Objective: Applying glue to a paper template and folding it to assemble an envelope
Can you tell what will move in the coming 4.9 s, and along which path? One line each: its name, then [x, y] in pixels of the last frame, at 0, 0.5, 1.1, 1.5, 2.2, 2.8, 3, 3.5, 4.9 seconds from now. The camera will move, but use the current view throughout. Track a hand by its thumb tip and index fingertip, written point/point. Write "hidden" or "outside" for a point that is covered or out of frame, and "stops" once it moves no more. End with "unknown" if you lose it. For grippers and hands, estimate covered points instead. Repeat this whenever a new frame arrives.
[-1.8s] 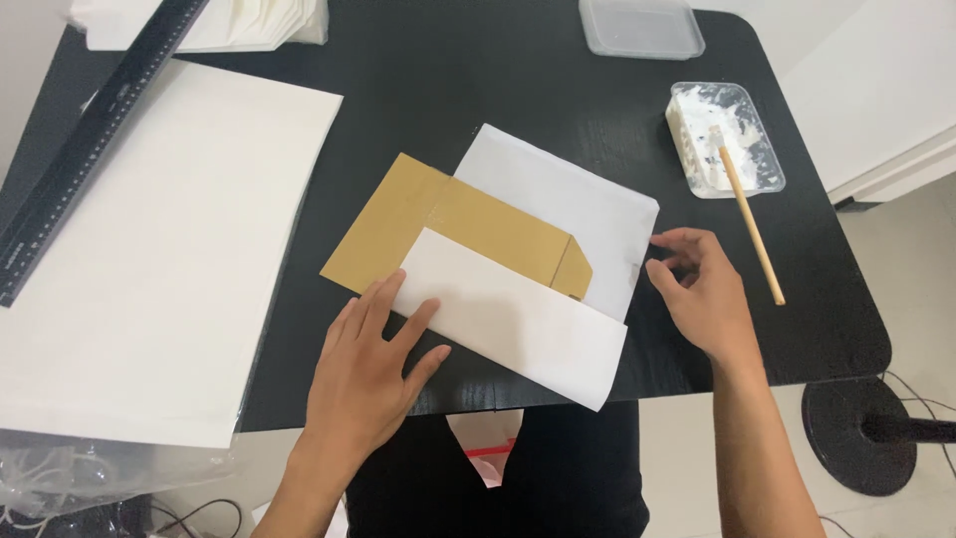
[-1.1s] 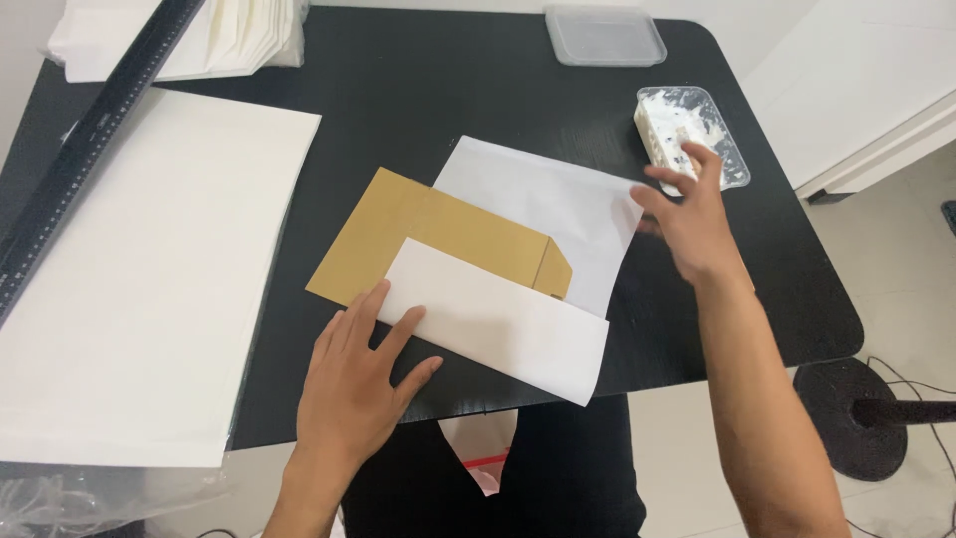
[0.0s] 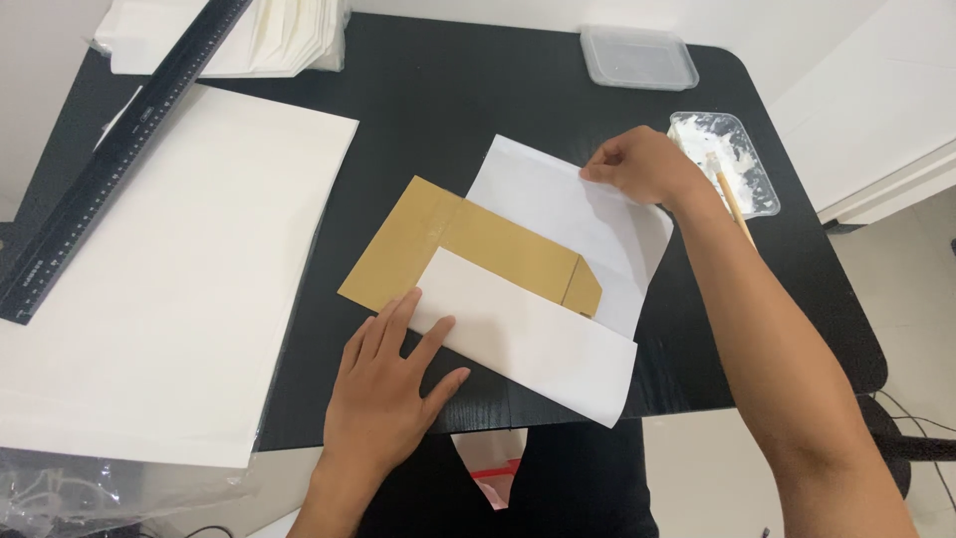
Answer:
white paper envelope sheet: [538, 284] [534, 284] [523, 308] [523, 306] [521, 307] [521, 308] [520, 306] [520, 305] [538, 291]
left hand: [465, 369]/[449, 322] [470, 368]/[471, 336] [489, 363]/[491, 324] [490, 361]/[491, 320] [488, 360]/[489, 322] [488, 361]/[485, 312] stops
right hand: [585, 171]/[591, 185] [583, 192]/[586, 199] [542, 284]/[540, 283] [536, 300]/[533, 297] [554, 274]/[553, 271] [555, 264]/[554, 262] [544, 276]/[546, 275] [543, 278]/[545, 278] [582, 181]/[583, 178]

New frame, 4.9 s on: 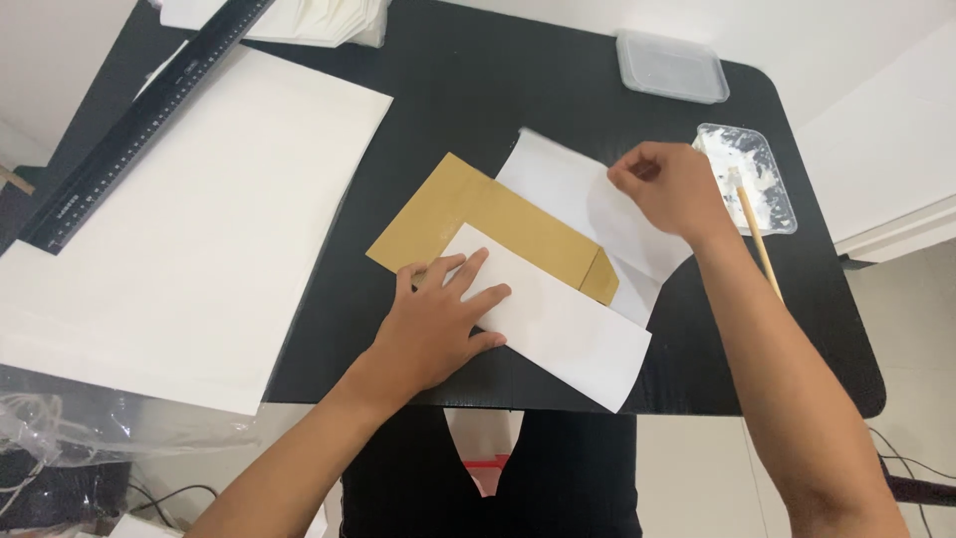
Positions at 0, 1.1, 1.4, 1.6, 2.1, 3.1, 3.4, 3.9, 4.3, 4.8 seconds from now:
white paper envelope sheet: [559, 279] [543, 292] [544, 290] [544, 291] [543, 291] [546, 290] [546, 290] [549, 293] [539, 303] [523, 284]
brown envelope template: [442, 218] [442, 218] [442, 218] [442, 218] [442, 218] [442, 218] [442, 218] [442, 218] [476, 186] [491, 158]
left hand: [506, 338]/[507, 292] [508, 335]/[506, 279] [508, 338]/[498, 281] [507, 337]/[497, 280] [504, 337]/[496, 278] [507, 336]/[491, 269] [509, 338]/[488, 266] [504, 336]/[496, 273] [480, 296]/[468, 255] [464, 253]/[455, 221]
right hand: [614, 178]/[614, 176] [567, 264]/[565, 264] [559, 273]/[560, 272] [554, 282]/[556, 277] [562, 262]/[565, 263] [553, 283]/[556, 280] [551, 286]/[553, 283] [550, 288]/[546, 287] [556, 285]/[538, 286] [515, 219]/[494, 200]

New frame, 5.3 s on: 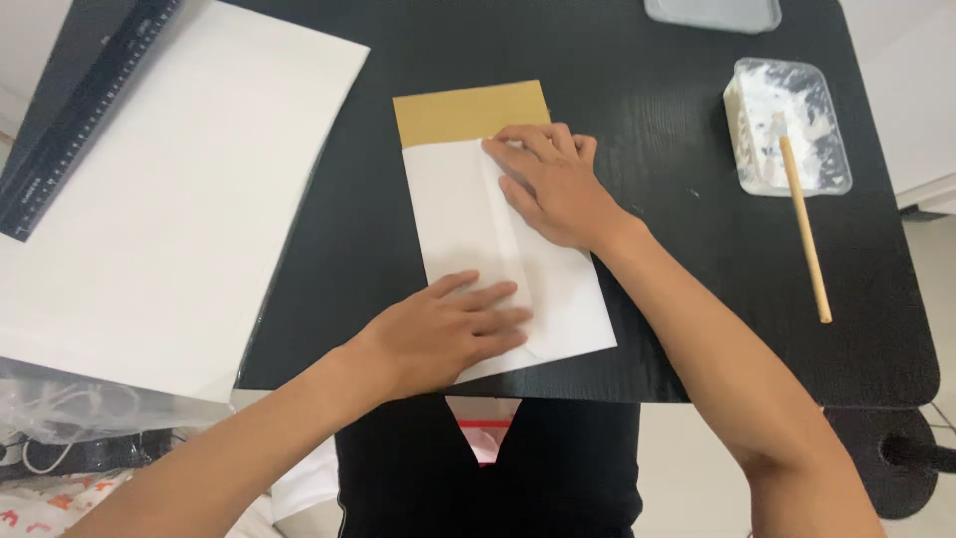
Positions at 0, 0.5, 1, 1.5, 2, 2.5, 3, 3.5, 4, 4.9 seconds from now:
brown envelope template: [471, 114] [472, 115] [472, 115] [476, 116] [476, 115] [475, 116] [497, 112] stops
left hand: [472, 346]/[513, 340] [519, 322]/[531, 325] [540, 351]/[536, 336] [535, 347]/[537, 351] [540, 382]/[525, 378] [533, 404]/[534, 390] [451, 244]/[451, 206] [453, 251]/[458, 214] [459, 254]/[460, 216] [460, 247]/[453, 195]
right hand: [505, 180]/[485, 150] [507, 180]/[488, 150] [505, 179]/[488, 150] [506, 185]/[491, 157] [504, 183]/[492, 155] [502, 182]/[491, 155] [513, 186]/[502, 154] [507, 200]/[495, 159] [495, 385]/[492, 252] [507, 193]/[523, 131]

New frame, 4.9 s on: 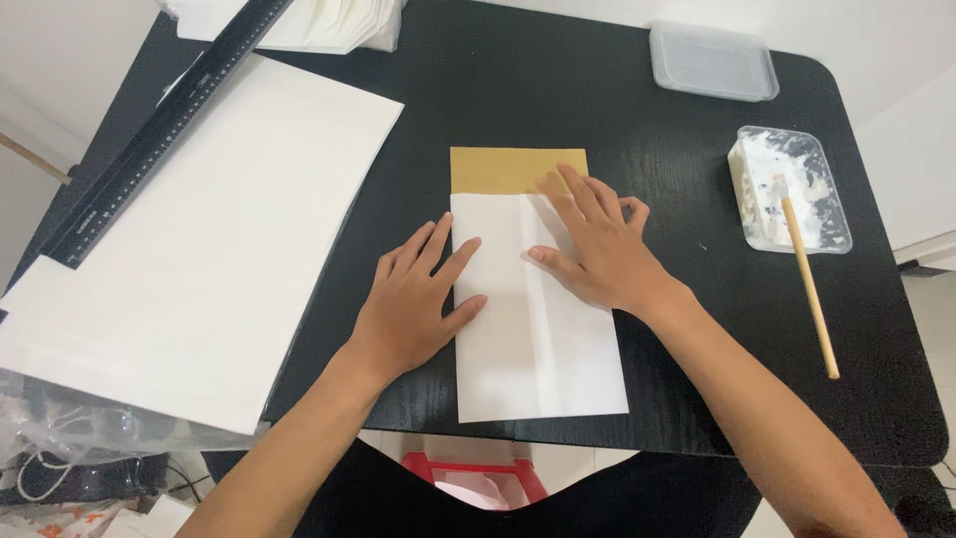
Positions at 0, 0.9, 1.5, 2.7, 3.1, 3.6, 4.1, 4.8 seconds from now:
right hand: [527, 246]/[543, 188] [525, 234]/[523, 203] [537, 336]/[530, 305] [544, 330]/[536, 299] [546, 325]/[541, 291] [543, 328]/[540, 289] [513, 395]/[524, 303] [520, 409]/[532, 302]

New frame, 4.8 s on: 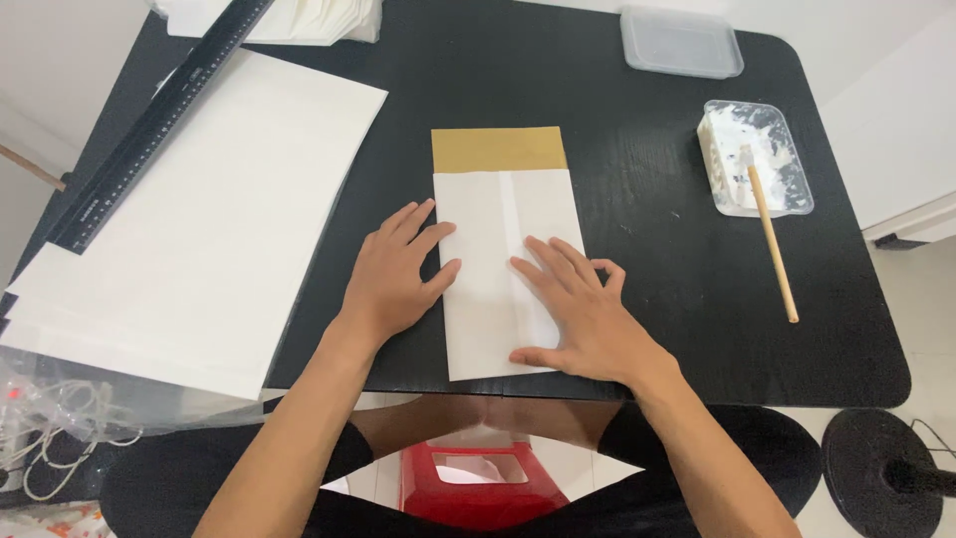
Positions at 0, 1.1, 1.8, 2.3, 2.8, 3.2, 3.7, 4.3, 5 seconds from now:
right hand: [505, 364]/[512, 266] [490, 226]/[495, 177] [495, 293]/[508, 220] [484, 262]/[509, 197] [494, 384]/[517, 286] [487, 271]/[512, 211] [491, 333]/[512, 234] [489, 267]/[510, 207] [502, 374]/[509, 292]

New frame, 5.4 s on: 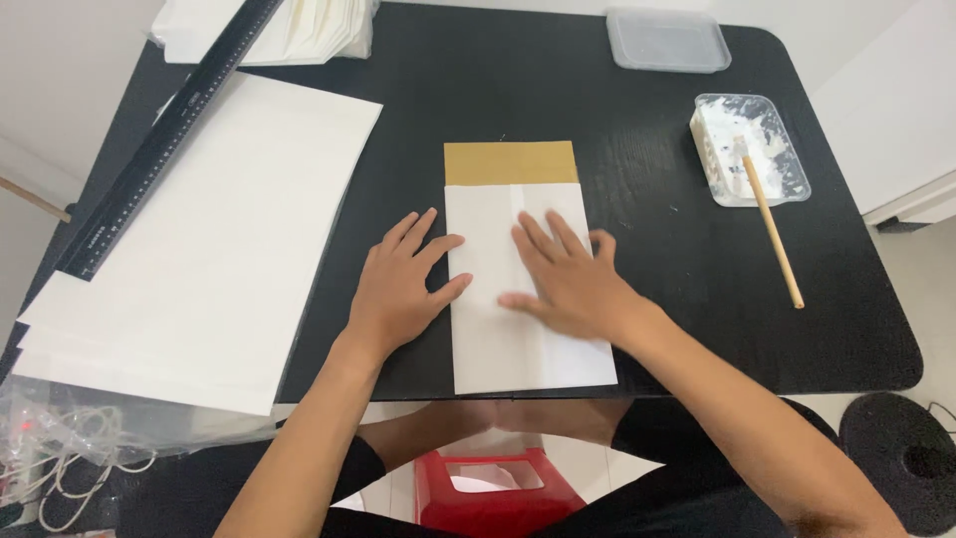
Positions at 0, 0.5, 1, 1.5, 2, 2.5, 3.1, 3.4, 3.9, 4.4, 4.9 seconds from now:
right hand: [497, 299]/[517, 235] [489, 255]/[513, 203] [472, 410]/[492, 303] [478, 257]/[506, 201] [504, 380]/[516, 296] [488, 258]/[513, 203] [503, 340]/[529, 249] [511, 385]/[528, 267] [483, 229]/[512, 178] [505, 356]/[521, 263] [492, 268]/[514, 214]

